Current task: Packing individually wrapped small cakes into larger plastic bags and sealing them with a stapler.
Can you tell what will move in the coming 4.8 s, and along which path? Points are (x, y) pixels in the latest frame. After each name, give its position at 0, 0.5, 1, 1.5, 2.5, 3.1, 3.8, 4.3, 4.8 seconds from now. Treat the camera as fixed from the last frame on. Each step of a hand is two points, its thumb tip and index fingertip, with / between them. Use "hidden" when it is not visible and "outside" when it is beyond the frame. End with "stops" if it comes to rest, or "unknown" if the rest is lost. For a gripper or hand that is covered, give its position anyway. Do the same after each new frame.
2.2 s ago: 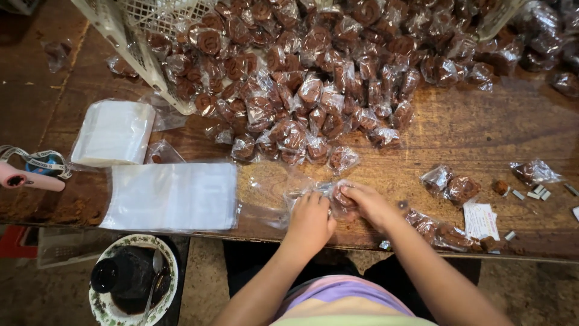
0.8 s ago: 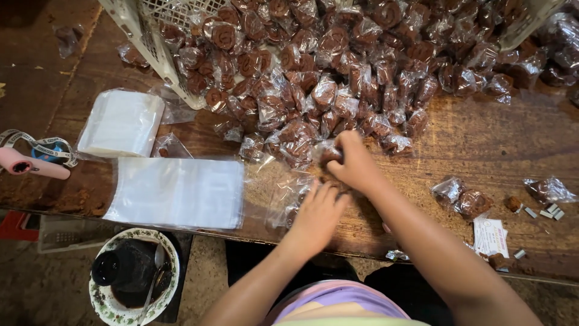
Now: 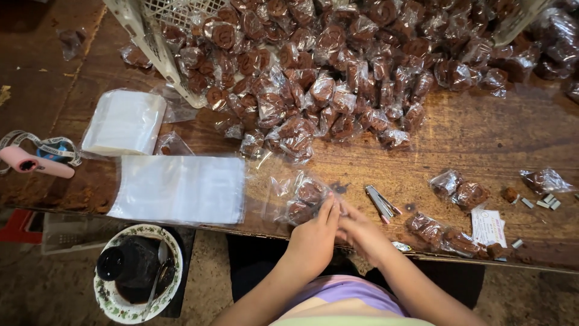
clear plastic bag: (299, 197) (332, 204) (335, 205) (336, 206) (328, 190) (313, 189) (309, 188) (317, 188) (315, 190)
wrapped chocolate cake: (470, 195) (470, 195) (470, 195) (470, 195) (475, 188) (444, 117) (442, 135) (373, 214) (335, 200)
left hand: (325, 237)/(336, 204) (368, 283)/(401, 256) (331, 192)/(329, 169) (333, 198)/(334, 174) (314, 198)/(310, 159) (363, 216)/(353, 208) (346, 219)/(352, 219) (339, 224)/(351, 188) (364, 243)/(383, 222)
right hand: (333, 222)/(331, 196) (324, 200)/(322, 182) (329, 224)/(337, 190) (331, 231)/(337, 220) (464, 192)/(479, 184) (427, 128)/(441, 120) (429, 145)/(443, 122) (366, 206)/(350, 212) (328, 205)/(338, 176)

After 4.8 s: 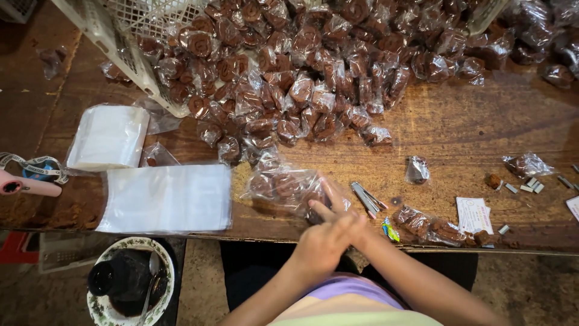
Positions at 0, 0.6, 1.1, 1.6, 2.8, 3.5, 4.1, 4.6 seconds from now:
wrapped chocolate cake: (375, 135) (375, 135) (375, 135) (360, 124) (365, 157) (334, 192) (313, 205) hidden
left hand: (346, 242)/(363, 219) (279, 213)/(295, 175) (310, 204)/(280, 152) (312, 204)/(283, 158) (356, 241)/(347, 200) (324, 212)/(318, 191) (359, 237)/(359, 202) (315, 218)/(321, 174)
right hand: (312, 206)/(320, 176) (323, 198)/(324, 179) (312, 210)/(315, 205) (364, 124)/(348, 110) (362, 155)/(363, 147) (328, 196)/(333, 184) (344, 198)/(341, 183) (329, 194)/(326, 186)

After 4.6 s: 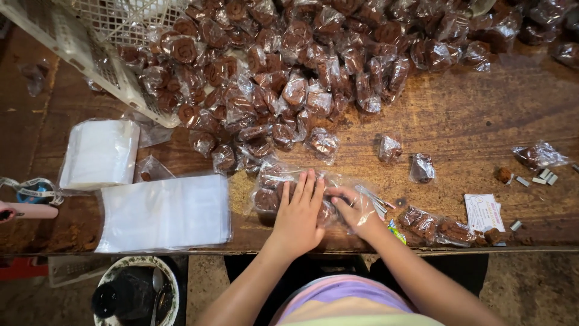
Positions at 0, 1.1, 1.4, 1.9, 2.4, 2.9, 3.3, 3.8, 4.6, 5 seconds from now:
clear plastic bag: (308, 197) (304, 197) (305, 196) (302, 197) (302, 198) (299, 207) (301, 208) (301, 205) (309, 212) (333, 277)
white paper label: hidden hidden hidden (473, 213) (507, 204) (385, 220) (324, 207) (299, 207) hidden hidden
left hand: (318, 227)/(322, 181) (319, 232)/(316, 181) (318, 228)/(318, 183) (326, 225)/(323, 186) (324, 226)/(322, 192) (374, 251)/(345, 198) (374, 230)/(363, 195) (324, 250)/(325, 199) (302, 237)/(320, 226) (340, 261)/(359, 263)
right hand: (332, 200)/(328, 191) (339, 205)/(320, 191) (335, 206)/(319, 188) (463, 204)/(449, 189) (512, 205)/(509, 194) (403, 219)/(398, 216) (351, 215)/(349, 213) (336, 216)/(327, 204) (383, 217)/(383, 197) (339, 276)/(327, 260)

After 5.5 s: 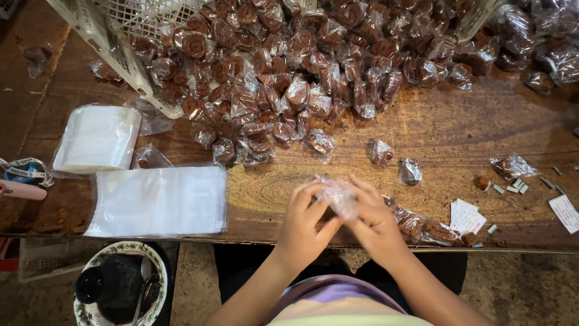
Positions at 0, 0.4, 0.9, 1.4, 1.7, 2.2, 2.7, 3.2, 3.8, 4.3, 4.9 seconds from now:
clear plastic bag: (335, 204) (340, 211) (333, 215) (339, 213) (337, 204) (331, 210) (337, 209) (346, 205) (329, 193) (395, 203) hidden
small metal stapler: (366, 195) (366, 195) (366, 194) (366, 194) (388, 176) (347, 213) (358, 215) (379, 198) (381, 177) (375, 187) (367, 201)
left hand: (342, 216)/(336, 194) (343, 223)/(331, 229) (334, 223)/(319, 220) (330, 233)/(338, 200) (328, 217)/(332, 206) (335, 221)/(335, 197) (335, 230)/(335, 206) (346, 231)/(332, 196) (335, 208)/(310, 190) (321, 228)/(322, 210) (197, 209)/(208, 209)
right hand: (341, 213)/(328, 212) (341, 221)/(345, 223) (338, 222)/(338, 224) (368, 205)/(371, 190) (377, 174)/(379, 170) (323, 206)/(339, 217) (350, 210)/(341, 215) (380, 184)/(365, 194) (366, 182)/(374, 175) (394, 204)/(403, 176) (430, 185)/(428, 182)

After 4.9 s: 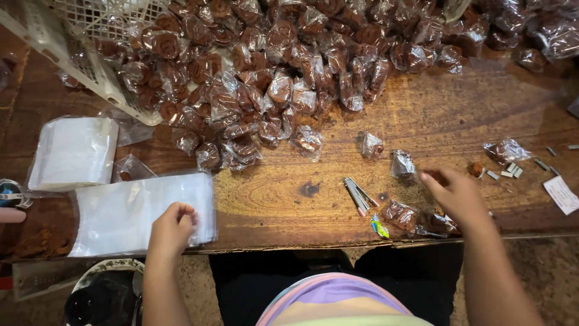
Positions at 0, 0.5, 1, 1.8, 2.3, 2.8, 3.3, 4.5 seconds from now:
clear plastic bag: (149, 213) (183, 207) (220, 199) (228, 204) (231, 201) (230, 200) (234, 198) (231, 195)
wrapped chocolate cake: (371, 146) (356, 150) (338, 165) (346, 174) (356, 191) (362, 201) (314, 157) (353, 119)
wrapped chocolate cake: (308, 140) (308, 140) (308, 140) (308, 140) (308, 140) (308, 140) (308, 140) (285, 154)
left hand: (183, 220)/(196, 219) (239, 213)/(246, 197) (261, 221)/(266, 206) (260, 221)/(268, 208) (264, 216)/(265, 215) stops
right hand: (422, 178)/(421, 173) (352, 166)/(354, 148) (337, 177)/(339, 163) (333, 191)/(341, 162) (334, 201)/(350, 185) (368, 183)/(340, 172) (319, 162)/(320, 156) (280, 167)/(288, 151)

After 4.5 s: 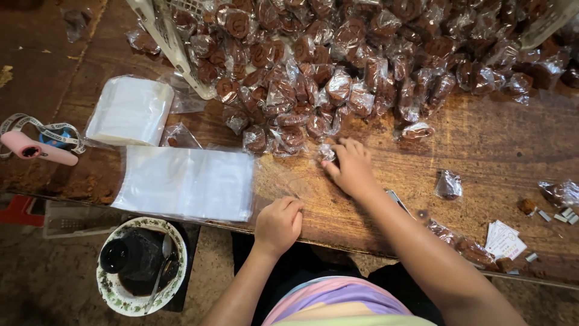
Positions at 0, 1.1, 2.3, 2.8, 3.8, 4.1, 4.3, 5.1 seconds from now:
clear plastic bag: (271, 181) (275, 184) (296, 194) stops
wrapped chocolate cake: (329, 152) (363, 178) (343, 204) hidden hidden hidden hidden hidden
wrapped chocolate cake: hidden (389, 164) (376, 174) (370, 177) (363, 170) (353, 180) (355, 171) (367, 209)
wrapped chocolate cake: hidden (356, 138) (356, 138) (356, 138) (356, 138) (356, 138) (356, 138) (371, 201)
left hand: (299, 211)/(302, 208) (302, 210)/(309, 198) (339, 227)/(350, 192) (335, 221)/(344, 189) (332, 221)/(343, 191) (331, 221)/(344, 191) (332, 220)/(344, 191) (337, 219)/(343, 194)
right hand: (322, 164)/(332, 150) (373, 177)/(380, 170) (338, 212)/(324, 212) (377, 184)/(381, 175) (367, 182)/(364, 160) (354, 193)/(357, 166) (354, 176)/(355, 159) (362, 210)/(350, 207)

